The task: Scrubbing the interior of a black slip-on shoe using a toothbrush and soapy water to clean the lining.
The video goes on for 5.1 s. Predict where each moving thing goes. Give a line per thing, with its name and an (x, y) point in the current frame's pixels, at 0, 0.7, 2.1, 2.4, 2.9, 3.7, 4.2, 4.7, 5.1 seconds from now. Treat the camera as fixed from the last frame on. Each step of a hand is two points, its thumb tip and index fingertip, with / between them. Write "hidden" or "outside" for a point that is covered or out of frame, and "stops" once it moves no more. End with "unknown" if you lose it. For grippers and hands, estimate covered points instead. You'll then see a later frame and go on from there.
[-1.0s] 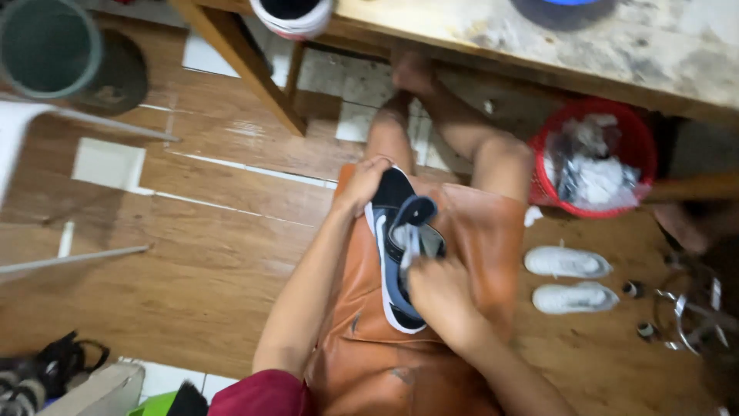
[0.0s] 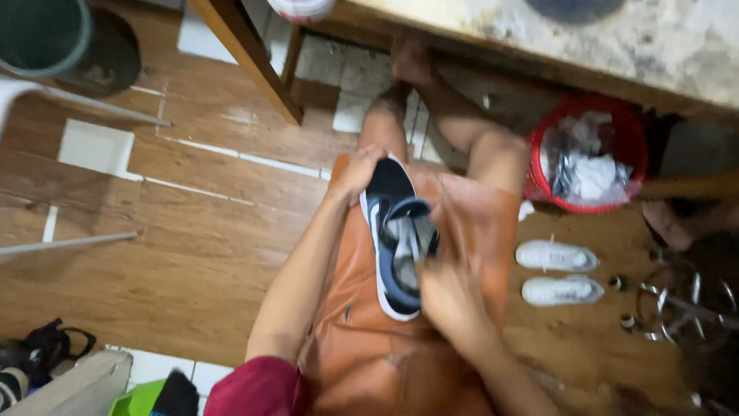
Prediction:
black and blue sneaker with white sole: (396, 238) (392, 231) (388, 230) (385, 227) (387, 232) (388, 229) (385, 234) stops
light blue and white toothbrush: (413, 244) (409, 238) (409, 223) (400, 214) (408, 232) (413, 244) (402, 230) (401, 229) (407, 235)
left hand: (383, 152)/(392, 156) (375, 146)/(387, 151) (389, 165)/(382, 142) (391, 162)/(386, 143) (380, 167)/(382, 136) (382, 166)/(385, 138) (391, 171)/(388, 141) stops
right hand: (429, 277)/(420, 261) (403, 257)/(406, 264) (413, 258)/(409, 240) (398, 247)/(396, 244) (411, 264)/(410, 268) (420, 272)/(419, 272) (415, 266)/(410, 263) (409, 267)/(407, 267) (415, 267)/(413, 263)

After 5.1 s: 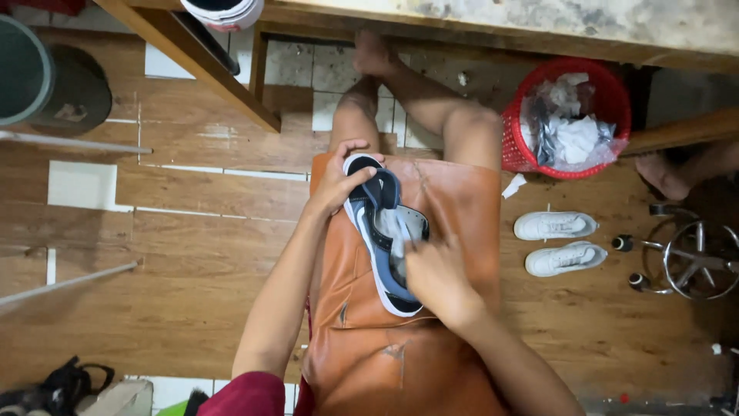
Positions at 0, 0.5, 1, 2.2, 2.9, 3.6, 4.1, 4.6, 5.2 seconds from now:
light blue and white toothbrush: (403, 231) (403, 233) (404, 224) (406, 230) (418, 245) (413, 238) (406, 232) stops
right hand: (415, 262)/(414, 259) (399, 253)/(419, 265) (410, 246)/(409, 242) (413, 262)/(419, 258) (425, 278)/(431, 276) (419, 266)/(432, 269) (416, 262)/(417, 254) stops

